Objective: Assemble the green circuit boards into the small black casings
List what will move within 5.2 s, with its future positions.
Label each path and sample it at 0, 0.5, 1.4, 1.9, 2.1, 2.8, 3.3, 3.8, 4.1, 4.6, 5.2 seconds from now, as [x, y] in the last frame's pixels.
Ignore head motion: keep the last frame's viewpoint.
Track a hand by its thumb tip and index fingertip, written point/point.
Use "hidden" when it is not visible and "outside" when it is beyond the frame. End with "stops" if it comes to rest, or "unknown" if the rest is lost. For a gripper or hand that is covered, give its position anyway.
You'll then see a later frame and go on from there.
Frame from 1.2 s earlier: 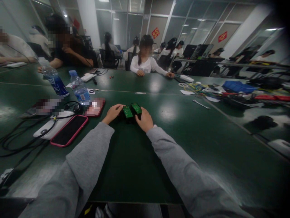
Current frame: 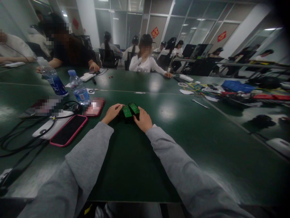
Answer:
green circuit board with small screen: [135, 108] [134, 109] [149, 105] [139, 108] [138, 108] [145, 107] [148, 108] hidden hidden hidden [147, 107]
small black casing: [134, 112] [134, 112] [148, 109] [137, 111] [137, 111] [144, 109] [149, 108] [152, 106] [148, 105] [147, 106] [156, 107]
right hand: [134, 116]/[138, 107] [134, 116]/[138, 107] [148, 112]/[153, 105] [139, 116]/[142, 107] [138, 115]/[142, 107] [145, 113]/[149, 106] [148, 113]/[151, 105] [152, 112]/[156, 104] [146, 113]/[148, 104] [147, 111]/[150, 103] [156, 110]/[160, 105]

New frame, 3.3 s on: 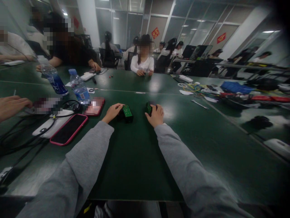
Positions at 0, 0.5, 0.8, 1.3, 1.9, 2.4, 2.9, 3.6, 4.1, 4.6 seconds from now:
small black casing: [149, 108] [152, 106] [148, 105] [147, 106] [156, 107] stops
small black casing: [128, 117] [128, 117] [128, 117] [128, 117] [128, 117] [128, 117] [128, 117] [128, 112] [126, 109] [124, 109]
right hand: [148, 113]/[151, 105] [152, 112]/[156, 104] [146, 112]/[149, 104] [147, 111]/[150, 103] [156, 110]/[160, 105] [136, 113]/[137, 107] [124, 119]/[130, 114] [127, 118]/[133, 109] [132, 113]/[129, 105] [125, 116]/[126, 106]

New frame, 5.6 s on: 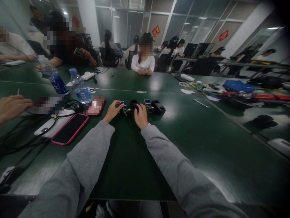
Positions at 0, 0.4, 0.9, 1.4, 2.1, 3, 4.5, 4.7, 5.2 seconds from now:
right hand: [136, 109]/[136, 104] [137, 109]/[137, 103] [142, 114]/[142, 105] [138, 117]/[137, 109] [143, 113]/[143, 106] [147, 111]/[146, 103] [155, 111]/[158, 104] stops

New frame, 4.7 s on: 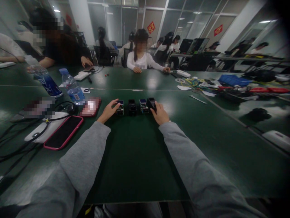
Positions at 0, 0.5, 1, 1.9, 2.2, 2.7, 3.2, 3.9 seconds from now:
left hand: [119, 104]/[118, 100] [120, 105]/[118, 99] [120, 106]/[117, 99] [114, 107]/[116, 104] stops
right hand: [151, 109]/[155, 101] [152, 108]/[155, 102] [152, 107]/[155, 102] [151, 110]/[153, 102] [151, 112]/[153, 102] [157, 105]/[159, 102] [158, 104]/[159, 102] [152, 110]/[153, 103]

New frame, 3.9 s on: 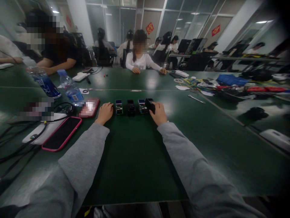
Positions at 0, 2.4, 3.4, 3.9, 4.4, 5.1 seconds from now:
small black casing: [150, 105] [151, 106] hidden hidden [212, 122] [138, 101]
right hand: [150, 110]/[152, 103] [182, 119]/[185, 108] unknown

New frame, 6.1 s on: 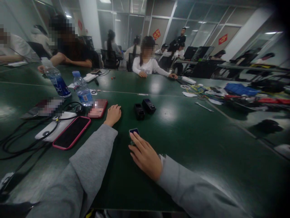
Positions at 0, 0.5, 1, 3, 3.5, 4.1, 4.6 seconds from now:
small black casing: [149, 107] [149, 107] [149, 107] [149, 107] [149, 107] [135, 115] [139, 109]
green circuit board with small screen: [135, 136] [229, 142] [251, 146] hidden hidden hidden hidden
small black casing: [139, 111] [139, 111] [139, 111] hidden [150, 104] [140, 118] [143, 110]
right hand: [133, 152]/[128, 147] [230, 151]/[226, 137] [186, 130]/[194, 119] unknown

